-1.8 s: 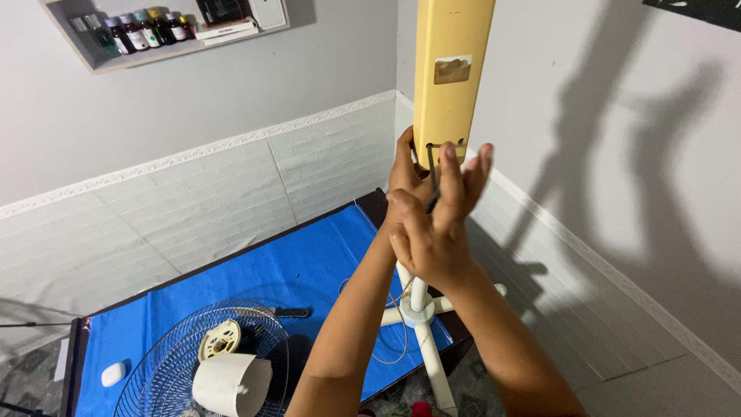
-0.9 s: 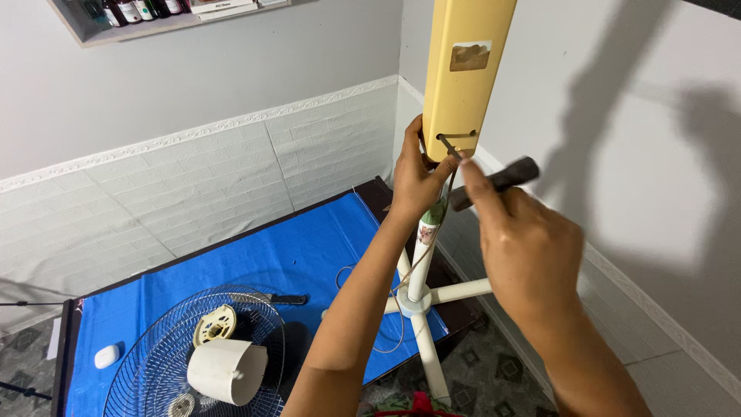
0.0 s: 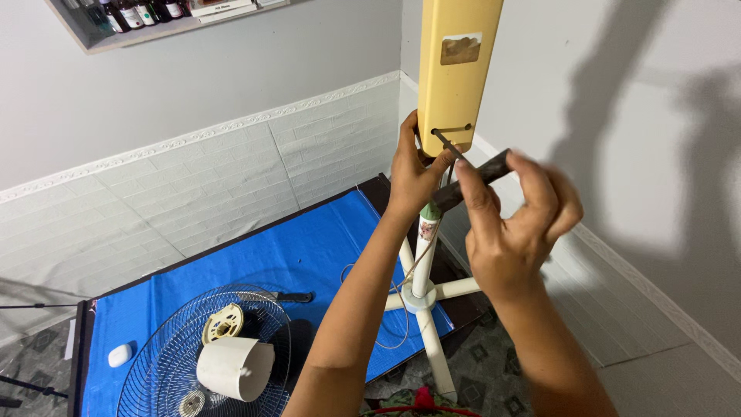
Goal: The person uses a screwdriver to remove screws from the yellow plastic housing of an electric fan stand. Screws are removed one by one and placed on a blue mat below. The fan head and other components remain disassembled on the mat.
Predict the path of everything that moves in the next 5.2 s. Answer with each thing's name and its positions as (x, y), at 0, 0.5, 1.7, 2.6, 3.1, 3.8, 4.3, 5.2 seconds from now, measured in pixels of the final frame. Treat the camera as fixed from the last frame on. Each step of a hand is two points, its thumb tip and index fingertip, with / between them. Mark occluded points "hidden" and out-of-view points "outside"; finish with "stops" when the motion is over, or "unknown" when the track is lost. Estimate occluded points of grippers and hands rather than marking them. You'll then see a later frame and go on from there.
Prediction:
screwdriver with dark socket-tube T-handle: (472, 177) (468, 177) (484, 193) (484, 200) (470, 204) (472, 202) (452, 195) (480, 198)
left hand: (458, 149)/(423, 111) (460, 144)/(423, 109) (413, 163)/(415, 145) (475, 234)/(452, 222) (433, 224)/(439, 214) (447, 224)/(442, 209) (459, 228)/(457, 217) (471, 239)/(448, 232)
right hand: (476, 183)/(464, 165) (457, 209)/(453, 188) (483, 206)/(465, 182) (485, 206)/(508, 176) (465, 214)/(439, 194) (501, 215)/(531, 179) (464, 208)/(460, 180) (465, 218)/(511, 173)

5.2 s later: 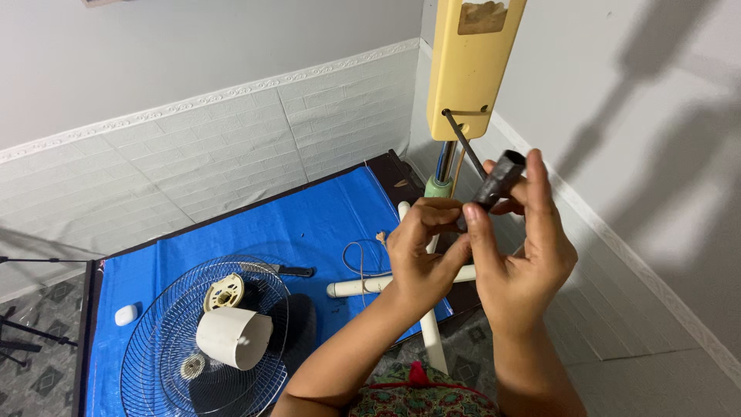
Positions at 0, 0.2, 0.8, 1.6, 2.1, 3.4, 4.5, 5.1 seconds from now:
screwdriver with dark socket-tube T-handle: (491, 185) (453, 181) (478, 199) (458, 199) (489, 199) (466, 193) (467, 199) (477, 193)
left hand: (477, 229)/(453, 220) (471, 224)/(457, 218) (464, 220)/(440, 214) (445, 225)/(428, 197) (473, 235)/(447, 216) (470, 234)/(448, 205) (452, 226)/(439, 199) (474, 225)/(459, 209)
right hand: (472, 206)/(529, 159) (461, 199)/(471, 166) (488, 224)/(557, 179) (477, 210)/(470, 184) (468, 213)/(488, 170) (479, 211)/(485, 181) (480, 211)/(478, 189) (463, 234)/(500, 191)

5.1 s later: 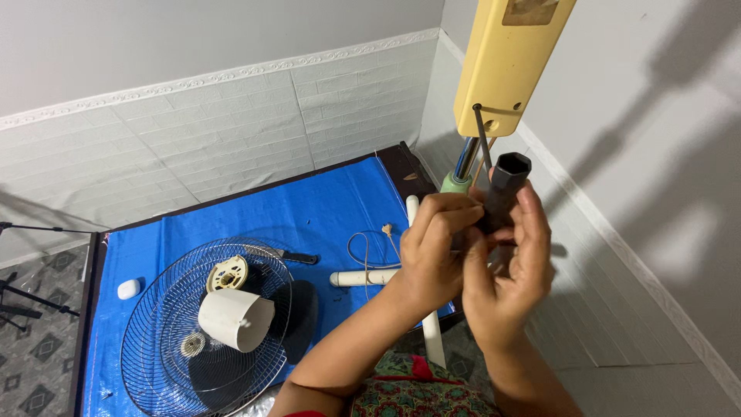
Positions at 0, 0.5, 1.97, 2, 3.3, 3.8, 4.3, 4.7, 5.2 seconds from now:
screwdriver with dark socket-tube T-handle: (499, 191) (501, 207) (622, 169) (622, 168) (543, 200) (577, 213) (686, 194) outside outside
left hand: (492, 224)/(480, 206) (451, 175)/(455, 165) (456, 113)/(469, 88) (457, 112)/(468, 89) (295, 228)/(294, 228) (308, 227)/(302, 224) (350, 162)/(349, 155) (517, 97)/(464, 38) (546, 77)/(462, 21)
right hand: (480, 231)/(524, 190) (518, 208)/(508, 178) (607, 164)/(621, 153) (607, 164)/(621, 152) (542, 208)/(547, 200) (569, 218)/(569, 212) (683, 195)/(687, 207) outside outside

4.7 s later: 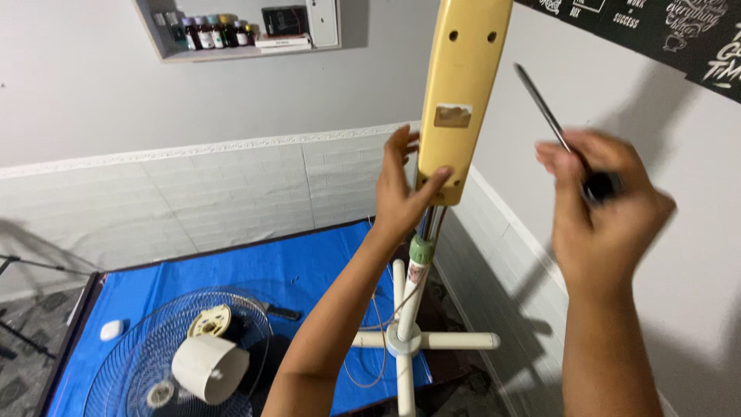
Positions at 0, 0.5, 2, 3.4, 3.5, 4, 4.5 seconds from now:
screwdriver with dark socket-tube T-handle: (585, 171) (532, 71) (565, 67) (516, 59) (519, 60) (496, 43) (505, 40)
left hand: (445, 168)/(403, 126) (465, 153)/(402, 114) (468, 170)/(407, 124) (462, 157)/(403, 116) (462, 157)/(403, 117) (462, 161)/(404, 121) (456, 158)/(400, 121)
right hand: (564, 149)/(568, 144) (524, 73)/(518, 61) (545, 67)/(530, 84) (539, 35)/(535, 33) (531, 45)/(523, 40) (527, 58)/(533, 66) (526, 52)/(531, 59)

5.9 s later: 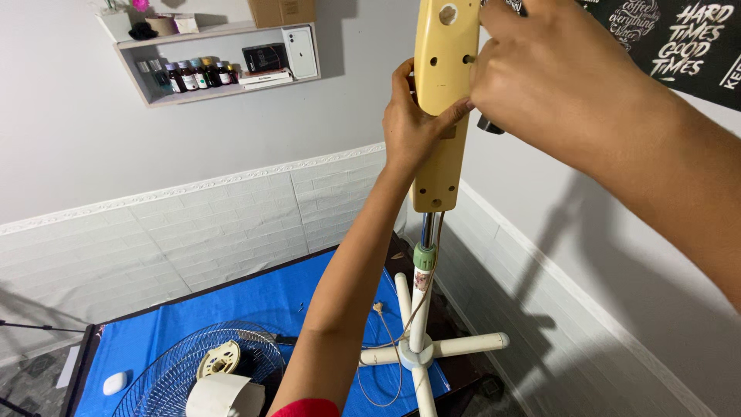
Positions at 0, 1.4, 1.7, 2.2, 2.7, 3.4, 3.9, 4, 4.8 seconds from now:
screwdriver with dark socket-tube T-handle: (487, 120) (511, 52) (520, 57) (495, 115) (498, 63) (540, 81) (533, 78) (528, 79) (510, 61)
right hand: (523, 81)/(525, 80) (515, 72)/(525, 87) (515, 64)/(510, 73) (523, 94)/(529, 86) (510, 65)/(504, 77) (530, 88)/(527, 95) (522, 90)/(517, 100) (515, 96)/(515, 97) (531, 70)/(520, 78)

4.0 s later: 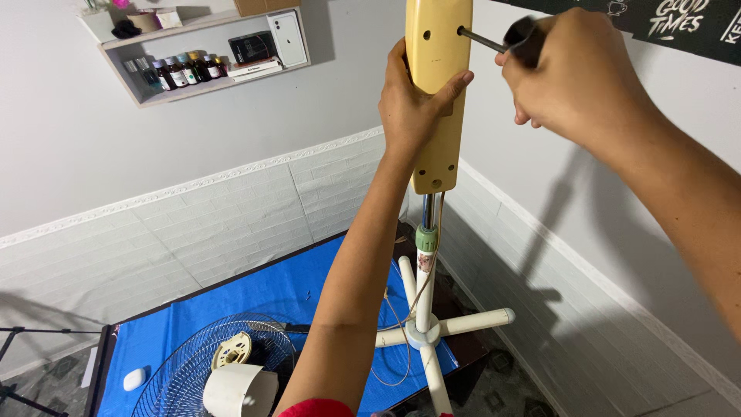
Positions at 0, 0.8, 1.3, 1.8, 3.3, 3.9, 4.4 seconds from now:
screwdriver with dark socket-tube T-handle: (519, 43) (499, 26) (492, 85) (531, 23) (501, 57) (528, 46) (536, 57)
right hand: (506, 62)/(507, 64) (522, 33)/(511, 43) (535, 47)/(530, 37) (516, 36)/(505, 49) (539, 60)/(541, 58) (521, 64)/(524, 63) (523, 65)/(527, 69)

